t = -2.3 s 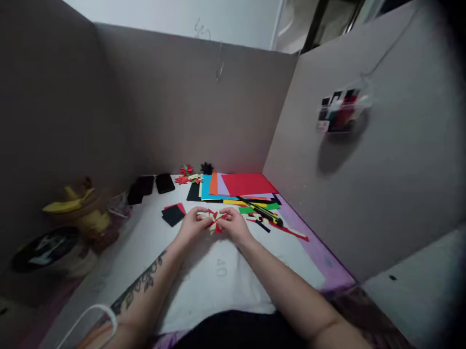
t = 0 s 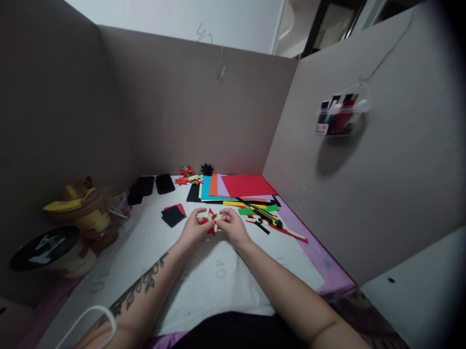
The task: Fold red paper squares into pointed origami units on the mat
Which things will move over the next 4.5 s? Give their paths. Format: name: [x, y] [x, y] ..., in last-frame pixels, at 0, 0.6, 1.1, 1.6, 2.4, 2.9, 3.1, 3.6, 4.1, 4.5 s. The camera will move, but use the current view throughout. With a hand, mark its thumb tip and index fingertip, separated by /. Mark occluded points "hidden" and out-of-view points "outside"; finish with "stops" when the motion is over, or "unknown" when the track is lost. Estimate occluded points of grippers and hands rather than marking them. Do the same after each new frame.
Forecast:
right hand: [217, 221]/[221, 214] [221, 221]/[222, 214] [219, 223]/[217, 219] [218, 223]/[215, 221] [220, 221]/[217, 223] [220, 220]/[215, 221] [218, 222]/[214, 222] [220, 221]/[216, 224] [219, 221]/[222, 212] [218, 223]/[222, 211]

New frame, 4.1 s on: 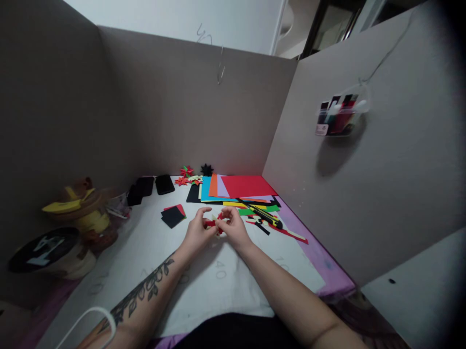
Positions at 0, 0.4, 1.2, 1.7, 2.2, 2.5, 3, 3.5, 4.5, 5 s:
right hand: [219, 221]/[223, 213] [218, 223]/[222, 212] [219, 223]/[218, 224] [218, 223]/[216, 224] [220, 223]/[215, 225] [219, 224]/[218, 225] [218, 223]/[214, 223] [220, 223]/[218, 226] [222, 220]/[225, 210] [219, 224]/[218, 225]

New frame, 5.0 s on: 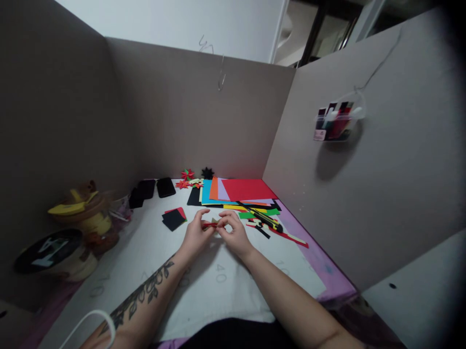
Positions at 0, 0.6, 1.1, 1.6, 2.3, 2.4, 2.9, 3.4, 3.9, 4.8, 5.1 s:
right hand: [220, 227]/[219, 228] [221, 225]/[217, 228] [221, 224]/[217, 225] [219, 226]/[217, 228] [219, 226]/[225, 218] [218, 228]/[224, 219] [223, 222]/[225, 217] [220, 226]/[216, 225] stops

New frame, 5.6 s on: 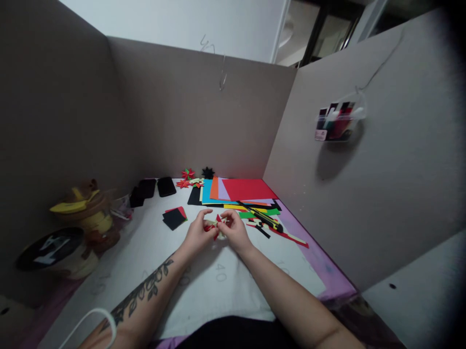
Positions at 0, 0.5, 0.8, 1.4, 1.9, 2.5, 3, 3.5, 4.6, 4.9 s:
right hand: [220, 223]/[223, 217] [219, 227]/[223, 217] [222, 224]/[225, 215] [221, 222]/[223, 216] [222, 223]/[222, 222] [221, 225]/[217, 225] stops

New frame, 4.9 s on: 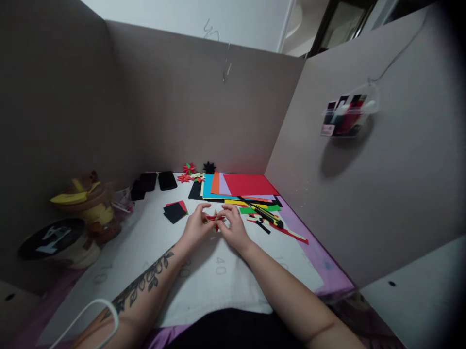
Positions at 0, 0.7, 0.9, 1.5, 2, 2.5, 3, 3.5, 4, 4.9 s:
right hand: [220, 221]/[217, 218] [222, 219]/[219, 222] [221, 219]/[220, 222] [222, 220]/[225, 210] [222, 219]/[221, 215] [221, 220]/[218, 219] [220, 221]/[216, 220] [221, 219]/[219, 224] [220, 220]/[217, 222] [221, 221]/[215, 222]

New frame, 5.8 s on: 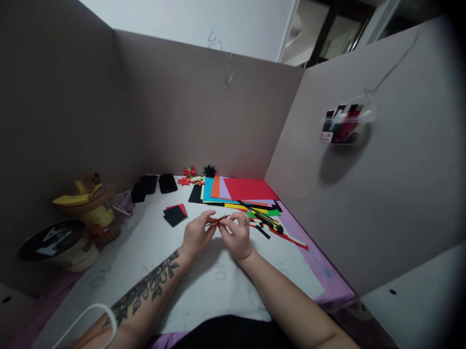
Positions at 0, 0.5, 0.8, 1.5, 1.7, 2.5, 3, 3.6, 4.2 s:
right hand: [222, 224]/[219, 222] [223, 222]/[219, 223] [222, 223]/[218, 224] [221, 223]/[227, 212] [221, 223]/[228, 214] [221, 223]/[225, 212] [225, 221]/[227, 213] [221, 225]/[218, 222] [223, 223]/[220, 224]

